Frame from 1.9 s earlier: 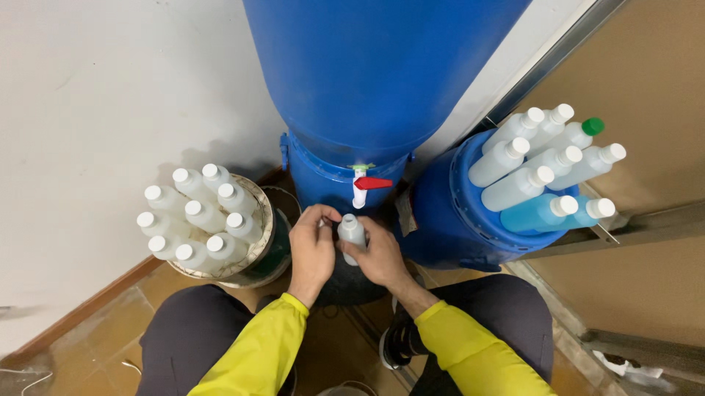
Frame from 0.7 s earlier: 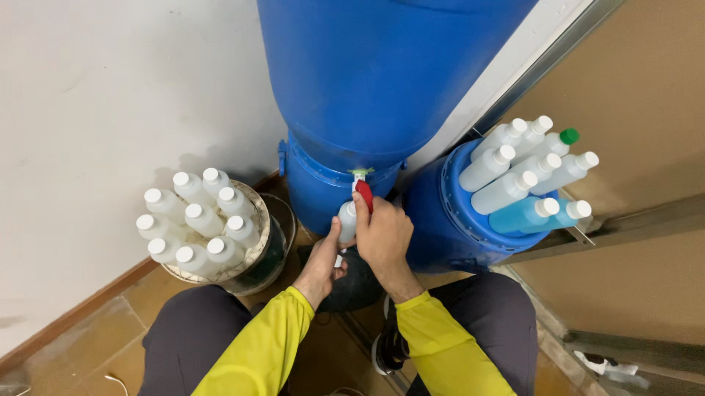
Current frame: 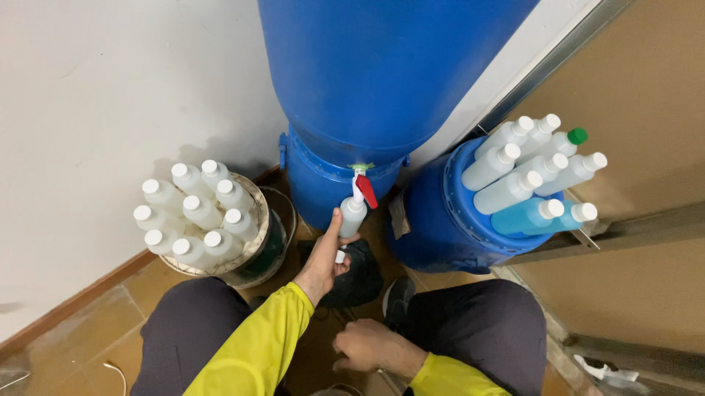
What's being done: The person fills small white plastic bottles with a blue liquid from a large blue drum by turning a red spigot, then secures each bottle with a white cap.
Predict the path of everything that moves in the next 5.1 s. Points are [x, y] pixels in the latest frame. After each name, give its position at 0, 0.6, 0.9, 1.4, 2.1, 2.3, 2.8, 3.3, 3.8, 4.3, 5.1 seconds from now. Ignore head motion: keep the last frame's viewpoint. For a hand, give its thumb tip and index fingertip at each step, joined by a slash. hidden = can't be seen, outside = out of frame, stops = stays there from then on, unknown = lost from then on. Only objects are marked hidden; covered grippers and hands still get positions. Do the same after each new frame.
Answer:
left hand: [335, 209]/[351, 224] [336, 210]/[351, 227] [337, 210]/[350, 226] [337, 210]/[351, 226] [336, 211]/[348, 221] [335, 213]/[349, 222] [336, 213]/[347, 220] [337, 214]/[348, 220] [335, 224]/[343, 220] [336, 215]/[350, 226] [345, 227]/[352, 228]
right hand: [336, 370]/[355, 358] [329, 363]/[344, 348] [328, 362]/[345, 349] [328, 361]/[342, 348] [330, 363]/[341, 348] [329, 363]/[338, 347] [330, 363]/[340, 348] [331, 363]/[340, 346] [331, 362]/[339, 346] stops

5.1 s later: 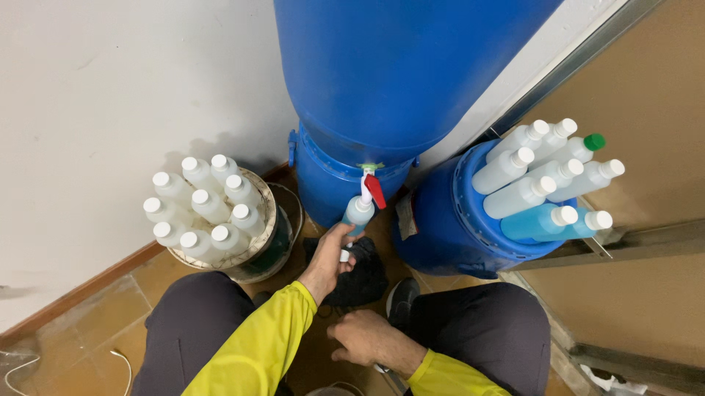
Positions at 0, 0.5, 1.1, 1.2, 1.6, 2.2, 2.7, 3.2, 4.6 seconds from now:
small translucent plastic bottle: [358, 215] [359, 214] [359, 213] [361, 214] [359, 212] [360, 213] [362, 213] [359, 215] [340, 243]
white bottle cap: [345, 255] [344, 255] [345, 254] [346, 254] [346, 254] [344, 254] [347, 254] [346, 256] [338, 235]
red spigot handle: [374, 189] [374, 189] [374, 189] [374, 189] [375, 188] [376, 186] [382, 178] stops
left hand: [351, 225]/[358, 225] [345, 217]/[358, 230] [348, 214]/[354, 227] [348, 214]/[354, 227] [348, 214]/[355, 227] [348, 213]/[357, 229] [349, 217]/[355, 227] [347, 250]/[347, 226] [339, 234]/[352, 225]
right hand: [333, 360]/[337, 341] [336, 320]/[343, 306] [377, 218]/[388, 190] [377, 213]/[388, 185] [372, 206]/[382, 178] [377, 202]/[383, 177] [391, 180]/[380, 172] [350, 236]/[351, 209] [320, 258]/[328, 224]

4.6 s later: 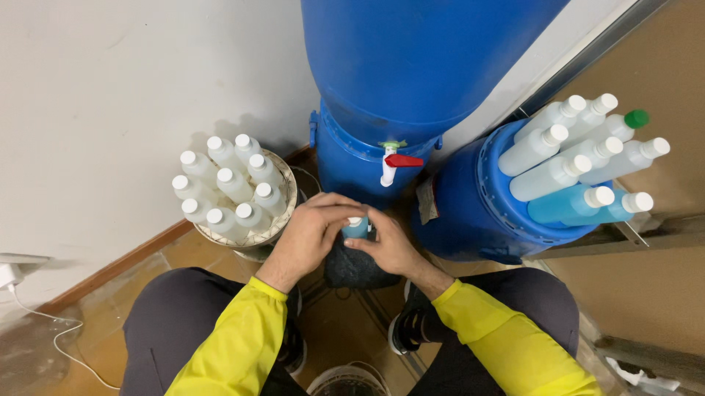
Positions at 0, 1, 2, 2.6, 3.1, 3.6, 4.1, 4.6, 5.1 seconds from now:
small translucent plastic bottle: [356, 229] [403, 241] [653, 187] [624, 190] stops
white bottle cap: [354, 220] [403, 211] [694, 179] [661, 186] stops
small translucent plastic bottle: [626, 160] [626, 160] [626, 160] [629, 161] outside [409, 281] [387, 265] [371, 236] [379, 207]
white bottle cap: [658, 146] [658, 146] [658, 146] [660, 146] outside [392, 246] [371, 239] [351, 217] [358, 253]
left hand: [355, 220]/[368, 212] [379, 226]/[385, 205] [321, 270]/[329, 256] unknown
right hand: [336, 244]/[345, 210] [385, 250]/[390, 218] [608, 177]/[627, 172] [623, 143]/[646, 140] outside [373, 287]/[368, 247] [357, 280]/[367, 270] [357, 249]/[371, 227] [364, 206]/[377, 188]

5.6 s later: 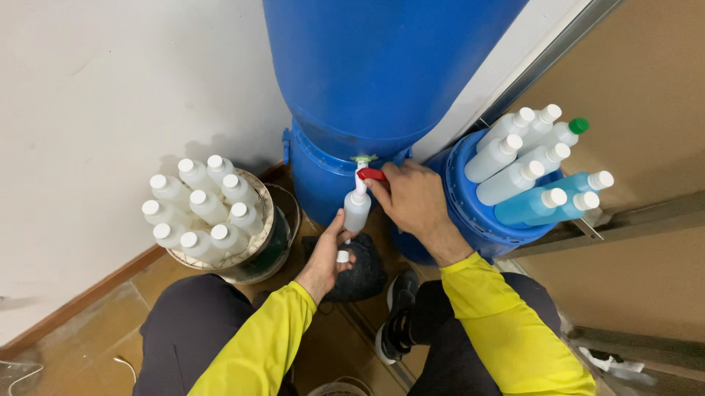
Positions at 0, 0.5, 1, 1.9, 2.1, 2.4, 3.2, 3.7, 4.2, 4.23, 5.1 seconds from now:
left hand: [342, 207]/[351, 224] [347, 209]/[350, 225] [343, 207]/[349, 225] [323, 209]/[352, 219] stops
right hand: [366, 183]/[382, 181] [362, 179]/[370, 220] [370, 294]/[386, 292] [360, 316]/[374, 306] [360, 317]/[376, 308] [359, 316]/[373, 306] [360, 316]/[371, 305] [360, 316]/[372, 305] [360, 316]/[370, 304] stops

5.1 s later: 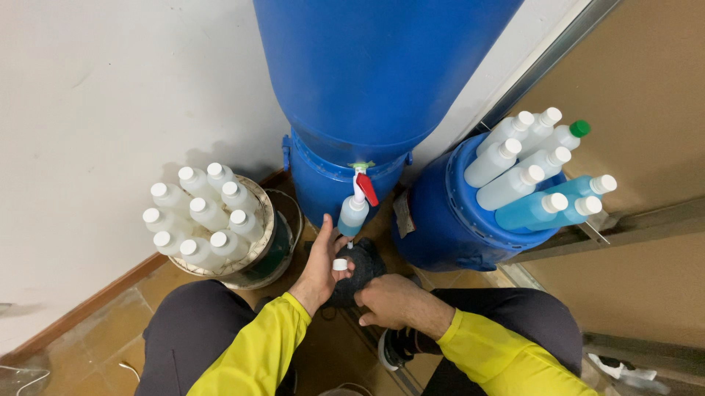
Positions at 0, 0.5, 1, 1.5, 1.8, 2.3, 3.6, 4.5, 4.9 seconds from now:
small translucent plastic bottle: [352, 217] [353, 216] [353, 217] [353, 217] [353, 216] [353, 217] [353, 216] [349, 245] [357, 258]
white bottle cap: [340, 265] [341, 265] [340, 265] [341, 264] [340, 264] [340, 263] [337, 264] [318, 236] [354, 256]
left hand: [325, 216]/[352, 224] [326, 216]/[354, 223] [327, 213]/[342, 228] [326, 213]/[342, 228] [326, 213]/[342, 227] [328, 213]/[342, 227] [327, 214]/[340, 226] [323, 236]/[332, 227] [349, 260]/[377, 244]
right hand: [362, 324]/[368, 310] [362, 324]/[367, 310] [362, 306]/[366, 291] [366, 290]/[369, 278] [372, 274]/[375, 259] [370, 215]/[372, 179] [377, 193]/[371, 175] [336, 264]/[337, 232] [340, 274]/[343, 250]

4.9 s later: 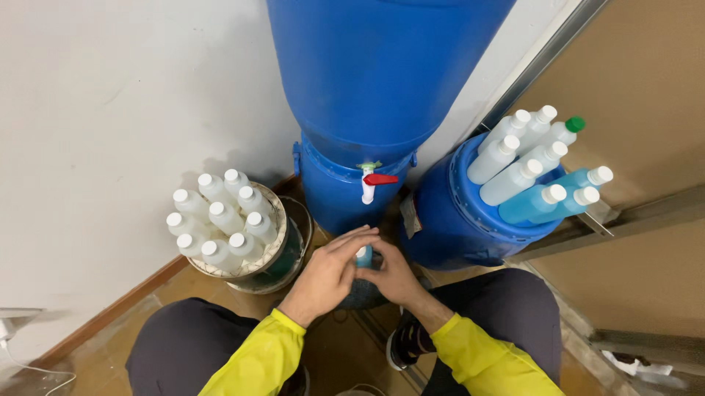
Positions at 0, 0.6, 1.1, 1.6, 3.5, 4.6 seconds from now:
small translucent plastic bottle: [363, 257] [370, 269] [366, 272] [440, 241] [572, 172] [572, 172]
white bottle cap: [360, 252] [357, 259] [354, 261] [457, 210] hidden [592, 149]
plastic bottle with green cap: [559, 135] [559, 135] [559, 135] [559, 135] [587, 66] [362, 262]
left hand: [356, 256]/[382, 240] [366, 264]/[355, 255] [367, 269]/[352, 258] [360, 275]/[362, 248] [358, 299]/[351, 272] [376, 272]/[366, 250]
right hand: [348, 272]/[350, 249] [349, 281]/[355, 248] [346, 285]/[352, 254] [430, 242]/[443, 209] [573, 98]/[593, 81] [383, 261]/[373, 212]

